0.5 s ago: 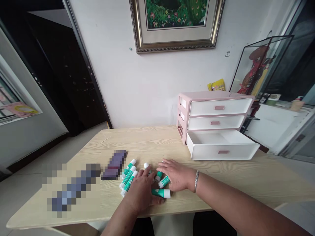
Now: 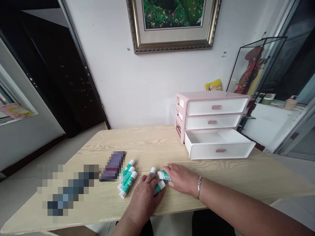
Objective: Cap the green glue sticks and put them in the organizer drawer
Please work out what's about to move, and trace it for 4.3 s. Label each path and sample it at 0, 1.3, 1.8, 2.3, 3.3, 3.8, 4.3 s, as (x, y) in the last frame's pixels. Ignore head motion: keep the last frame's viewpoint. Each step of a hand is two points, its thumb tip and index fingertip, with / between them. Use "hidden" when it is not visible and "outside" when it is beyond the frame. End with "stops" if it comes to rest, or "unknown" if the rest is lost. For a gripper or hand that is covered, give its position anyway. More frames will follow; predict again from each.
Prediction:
bunch of green glue sticks: (127, 179) (127, 179) (127, 179) (128, 181) (128, 184) (131, 188) (136, 181)
pair of green glue sticks: (156, 184) hidden (198, 139) stops
pair of green glue sticks: (165, 176) hidden hidden (204, 138) stops
left hand: (157, 190)/(161, 185) (206, 143)/(203, 141) (170, 143)/(170, 138) (133, 169)/(132, 164) (120, 182)/(124, 169) (123, 185)/(127, 177) (128, 185)/(128, 180)

